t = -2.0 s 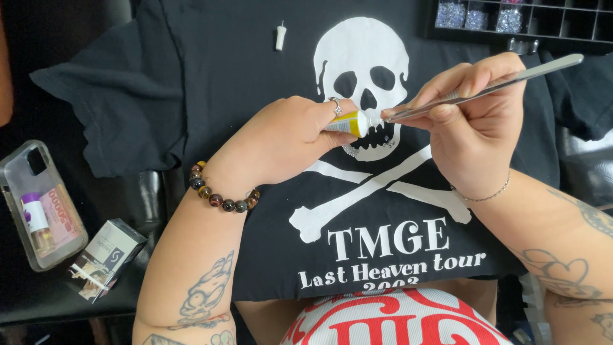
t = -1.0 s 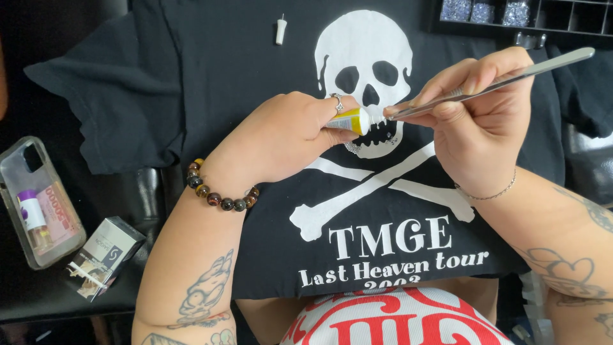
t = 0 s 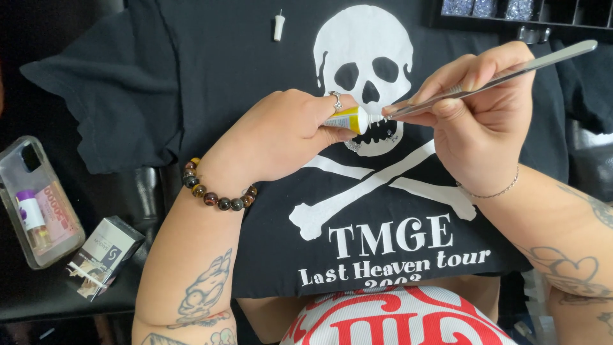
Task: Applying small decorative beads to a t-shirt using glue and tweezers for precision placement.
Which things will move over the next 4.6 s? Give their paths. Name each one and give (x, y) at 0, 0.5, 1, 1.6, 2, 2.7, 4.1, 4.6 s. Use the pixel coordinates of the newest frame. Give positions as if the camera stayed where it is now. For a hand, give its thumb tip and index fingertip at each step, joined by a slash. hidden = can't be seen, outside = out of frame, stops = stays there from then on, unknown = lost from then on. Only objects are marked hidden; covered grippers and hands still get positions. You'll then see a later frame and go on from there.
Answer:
yellow and white glue tube: (347, 119) (322, 93) (322, 89) (327, 94) stops
metal tweezers: (491, 82) (475, 68) (407, 102) (404, 109) (401, 113) (402, 111) (443, 69) (428, 89)
left hand: (349, 130)/(353, 120) (332, 119)/(328, 83) (327, 139)/(322, 84) (323, 147)/(322, 100) (323, 148)/(322, 101) (322, 148)/(323, 101) (322, 148)/(318, 107) (322, 146)/(326, 98)
right hand: (434, 93)/(475, 82) (423, 88)/(457, 71) (384, 123)/(392, 116) (393, 120)/(386, 124) (391, 121)/(381, 129) (392, 123)/(385, 122) (432, 98)/(427, 87) (427, 112)/(415, 104)

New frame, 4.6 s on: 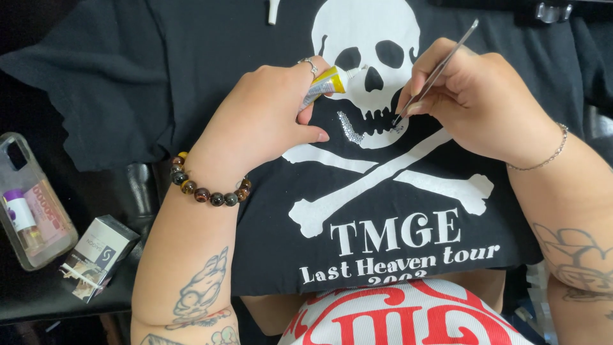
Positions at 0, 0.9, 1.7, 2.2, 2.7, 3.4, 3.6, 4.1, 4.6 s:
yellow and white glue tube: (326, 83) (327, 86) (348, 102) stops
metal tweezers: (436, 74) (454, 56) (489, 45) (498, 57) (496, 64) (492, 68) stops
left hand: (322, 138)/(326, 86) (345, 136)/(316, 100) (352, 116)/(341, 98) (346, 112)/(349, 95) (349, 114)/(347, 97) (346, 113)/(348, 94) stops
right hand: (434, 99)/(422, 91) (425, 79)/(451, 54) (450, 64)/(477, 46) (447, 69)/(494, 53) (444, 75)/(491, 59) (445, 80)/(492, 62) stops

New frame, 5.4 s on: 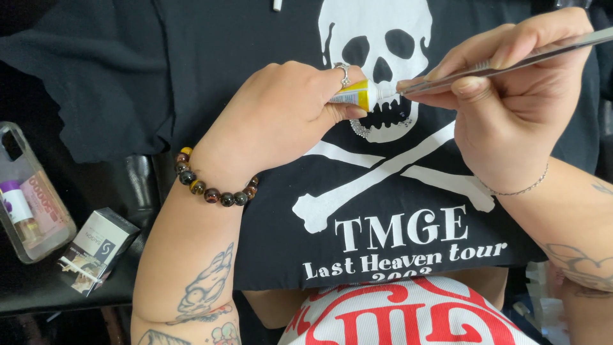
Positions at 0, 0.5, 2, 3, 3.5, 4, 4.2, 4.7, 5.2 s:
yellow and white glue tube: (355, 95) (354, 97) (320, 115) stops
metal tweezers: (509, 62) (513, 60) (416, 93) (434, 76) (453, 34) (447, 33) (438, 47) (447, 62) (441, 67)
left hand: (348, 103)/(352, 90) (348, 107)/(352, 91) (317, 128)/(308, 124) stops
right hand: (460, 71)/(513, 54) (460, 62)/(517, 53) (405, 101)/(397, 112) (400, 95)/(410, 91) (443, 39)/(428, 46) (431, 50)/(441, 29) (423, 60)/(429, 42) (420, 95)/(430, 84) (416, 99)/(424, 90)

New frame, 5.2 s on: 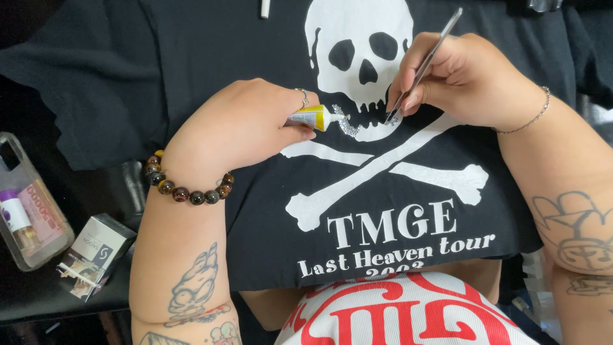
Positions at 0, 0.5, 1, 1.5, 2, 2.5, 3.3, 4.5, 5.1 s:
yellow and white glue tube: (310, 117) (309, 115) (315, 107) (321, 109) (320, 101) (321, 90) stops
metal tweezers: (423, 66) (426, 38) (418, 10) (457, 10) (447, 30) (475, 22) (490, 28) (490, 35) (490, 34)
left hand: (306, 131)/(303, 125) (316, 130)/(305, 128) (323, 120)/(308, 129) (326, 122)/(320, 125) (328, 118)/(319, 110) (329, 102)/(318, 102) (329, 103)/(327, 92) (327, 104)/(330, 79) (326, 106)/(330, 82)
right hand: (401, 98)/(408, 88) (403, 66)/(419, 47) (391, 35)/(405, 18) (414, 38)/(436, 21) (410, 57)/(435, 37) (422, 44)/(456, 25) (432, 49)/(466, 32) (427, 59)/(460, 40) (426, 56)/(459, 41)

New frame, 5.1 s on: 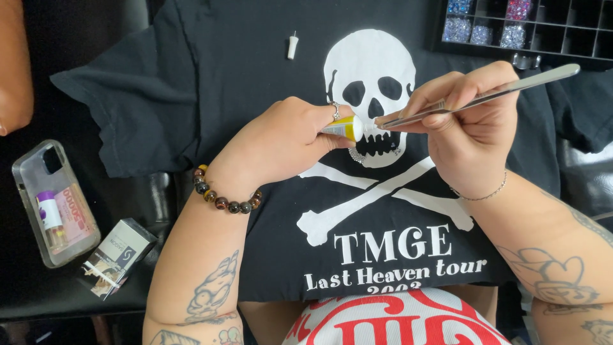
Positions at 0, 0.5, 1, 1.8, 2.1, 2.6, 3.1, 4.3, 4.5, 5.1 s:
yellow and white glue tube: (342, 128) (342, 128) (342, 128) (342, 128) (339, 135) (320, 133) (319, 142) stops
metal tweezers: (479, 98) (479, 98) (479, 98) (480, 98) (478, 90) (400, 115) (400, 122) stops
left hand: (346, 139)/(348, 119) (345, 139)/(350, 117) (345, 140)/(349, 116) (344, 140)/(348, 114) (339, 143)/(350, 130) (319, 142)/(312, 152) (323, 154)/(307, 161) stops
right hand: (430, 109)/(456, 100) (428, 110)/(457, 100) (429, 111)/(458, 101) (431, 110)/(456, 99) (428, 104)/(457, 90) (400, 128)/(388, 132) (402, 129)/(394, 146) (401, 133)/(388, 142) stops

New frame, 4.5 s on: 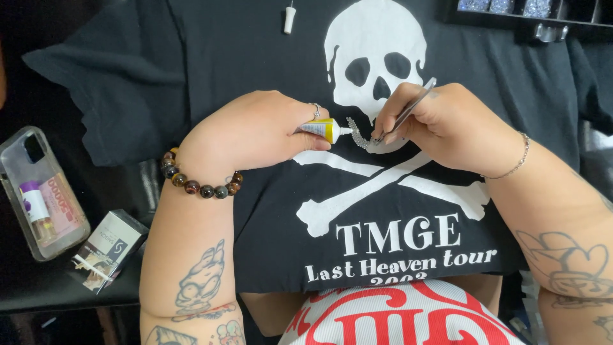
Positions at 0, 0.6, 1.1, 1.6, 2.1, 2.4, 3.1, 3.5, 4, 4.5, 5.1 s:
metal tweezers: (406, 111) (409, 107) (409, 105) (409, 105) (409, 101) (407, 97) (408, 96) (416, 93) (413, 97) (412, 98) (455, 68)
right hand: (409, 120)/(390, 129) (406, 118)/(392, 128) (406, 117)/(395, 127) (404, 119)/(395, 128) (410, 109)/(398, 129) (406, 108)/(392, 115) (407, 107)/(394, 111) (408, 110)/(397, 111) (400, 120)/(395, 117) (396, 121)/(395, 118) (438, 96)/(439, 84)

